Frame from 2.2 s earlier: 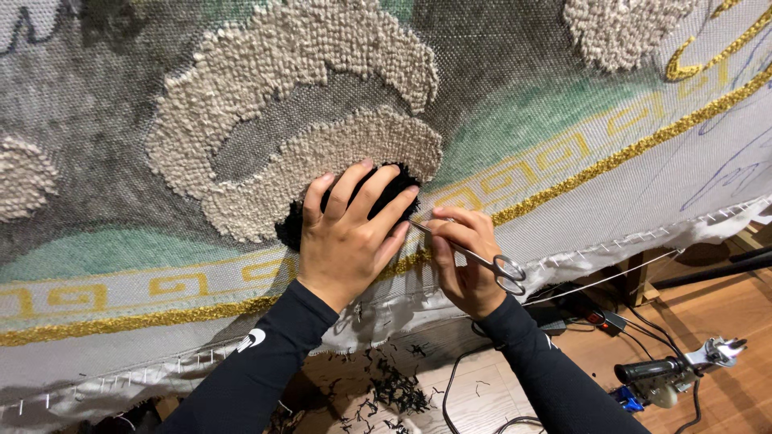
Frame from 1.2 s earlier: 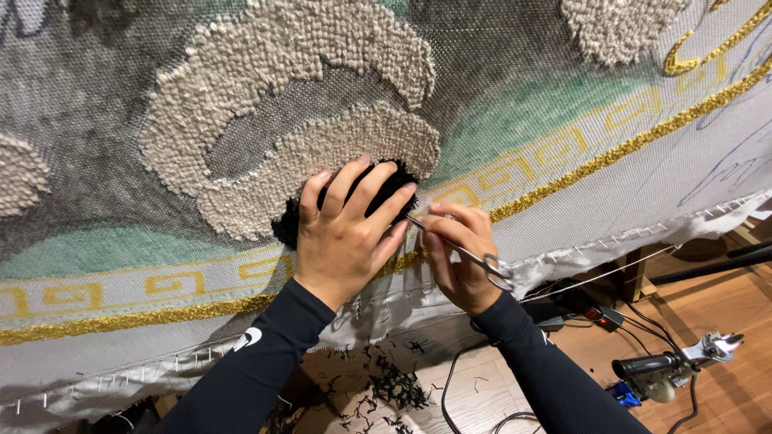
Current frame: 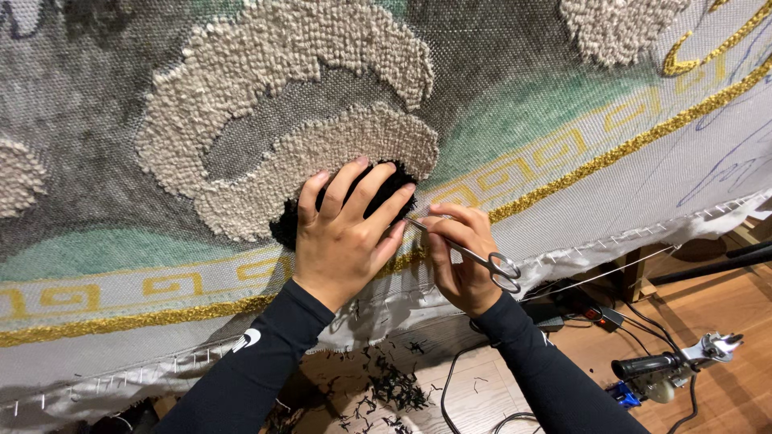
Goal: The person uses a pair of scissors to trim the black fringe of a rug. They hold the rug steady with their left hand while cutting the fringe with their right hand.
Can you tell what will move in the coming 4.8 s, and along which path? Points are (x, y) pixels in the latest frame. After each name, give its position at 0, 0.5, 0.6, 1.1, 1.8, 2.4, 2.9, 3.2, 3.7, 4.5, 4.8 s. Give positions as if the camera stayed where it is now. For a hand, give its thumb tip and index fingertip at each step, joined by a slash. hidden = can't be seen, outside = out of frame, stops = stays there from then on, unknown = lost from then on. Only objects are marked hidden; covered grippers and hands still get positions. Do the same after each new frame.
small metal scissors: (467, 252) (465, 254) (460, 253) (461, 254) (484, 255) (470, 243) (468, 226) (517, 201) (511, 190) (511, 212) (501, 230)
left hand: (405, 223)/(408, 188) (404, 222)/(408, 187) (403, 222)/(408, 188) (403, 220)/(408, 188) (397, 234)/(399, 200) (396, 247)/(399, 199) (392, 243)/(393, 195) (408, 242)/(410, 195) (404, 240)/(390, 198) (421, 272)/(419, 222) (426, 269)/(425, 219)
right hand: (428, 234)/(431, 225) (426, 231)/(428, 225) (423, 230)/(425, 223) (424, 228)/(425, 222) (447, 233)/(451, 224) (435, 220)/(433, 207) (437, 217)/(435, 205) (481, 194)/(474, 190) (482, 188)/(475, 183) (466, 212)/(463, 194) (455, 224)/(454, 203)

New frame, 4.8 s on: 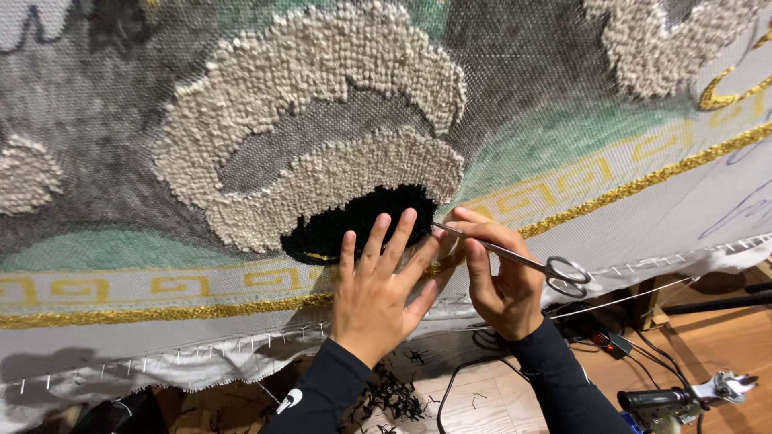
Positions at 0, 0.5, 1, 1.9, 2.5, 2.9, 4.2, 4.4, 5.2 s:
small metal scissors: (513, 256) (505, 263) (490, 261) (484, 267) (485, 261) (487, 265) (486, 267) (479, 267) (474, 267)
left hand: (433, 284)/(437, 235) (431, 283)/(434, 233) (422, 258)/(426, 219) (414, 228)/(422, 197) (414, 230)/(423, 197) (410, 231)/(421, 197) (416, 230)/(421, 200) stops
right hand: (467, 244)/(468, 224) (461, 243)/(462, 230) (449, 237)/(453, 226) (445, 241)/(447, 231) (445, 239)/(451, 226) (445, 240)/(448, 230) (445, 243)/(447, 229) (440, 242)/(440, 231) (438, 243)/(439, 230)

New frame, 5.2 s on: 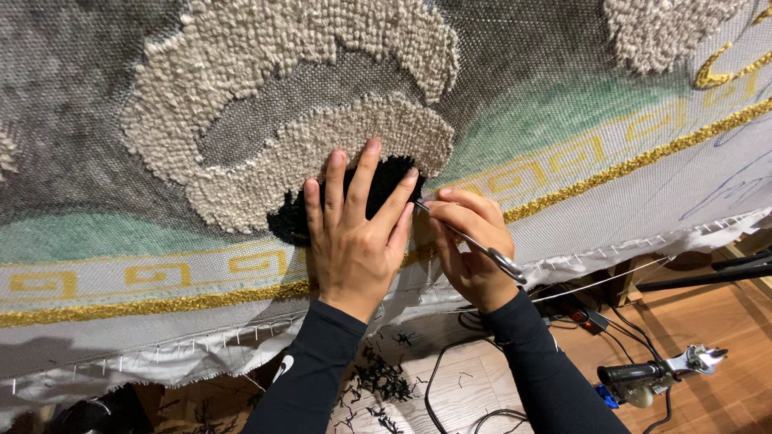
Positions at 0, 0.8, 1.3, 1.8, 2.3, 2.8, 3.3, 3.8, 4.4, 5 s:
small metal scissors: (474, 242) (488, 237) (488, 241) (486, 241) (481, 243) (482, 248) (470, 251) (485, 250) (434, 230) (485, 221)
left hand: (411, 208)/(415, 176) (412, 209)/(414, 176) (411, 210)/(414, 175) (400, 213)/(415, 174) (403, 211)/(415, 175) (403, 218)/(414, 174) (405, 218)/(415, 174) (401, 223)/(415, 175) (387, 212)/(417, 176) (388, 219)/(417, 175)
right hand: (436, 220)/(437, 206) (447, 217)/(447, 202) (442, 220)/(444, 208) (442, 221)/(444, 207) (440, 222)/(443, 210) (438, 224)/(440, 211) (432, 224)/(431, 218) (437, 227)/(438, 215) (413, 226)/(428, 211) (437, 222)/(439, 219)

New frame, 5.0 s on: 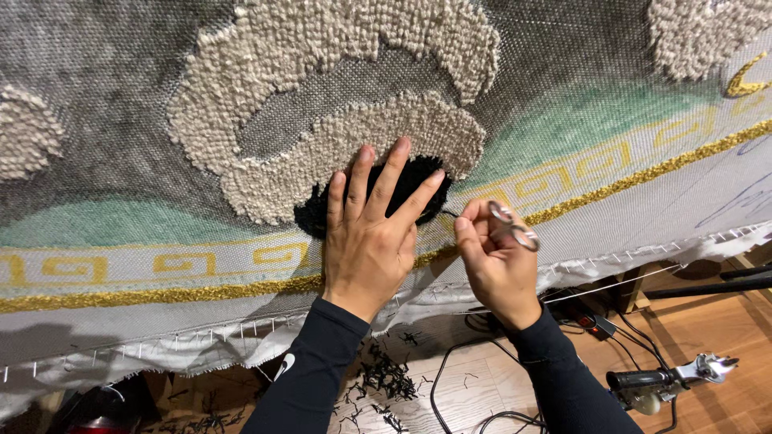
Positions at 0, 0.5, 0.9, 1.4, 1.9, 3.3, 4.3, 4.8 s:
small metal scissors: (507, 224) (464, 226) (516, 218) (544, 226) (515, 248) (499, 252) (487, 251) (493, 251)
left hand: (409, 218)/(442, 175) (412, 217)/(440, 176) (424, 226)/(441, 177) (431, 226)/(441, 180) (430, 221)/(440, 178) stops
right hand: (458, 223)/(460, 221) (433, 221)/(442, 208) (456, 214)/(454, 215) (528, 225)/(495, 220) (480, 237)/(473, 221) (461, 232)/(460, 219) (452, 229)/(454, 216) (454, 228)/(455, 215)

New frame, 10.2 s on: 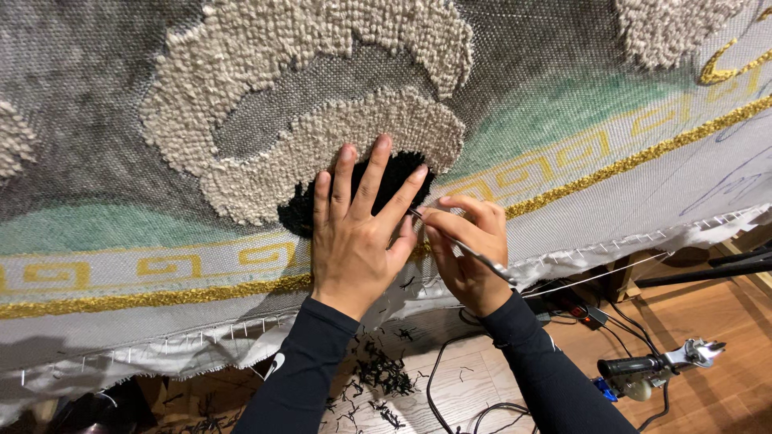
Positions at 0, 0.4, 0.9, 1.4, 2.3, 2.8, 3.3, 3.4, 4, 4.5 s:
small metal scissors: (467, 248) (467, 248) (467, 250) (468, 250) (493, 250) (493, 253) (478, 252) stops
right hand: (431, 226)/(428, 214) (430, 226)/(428, 217) (430, 228)/(429, 216) (432, 228)/(431, 220) (455, 226)/(456, 217) (452, 226)/(452, 215) (439, 223)/(438, 211) (438, 224)/(438, 211) (445, 226)/(443, 212) (447, 229)/(445, 216)

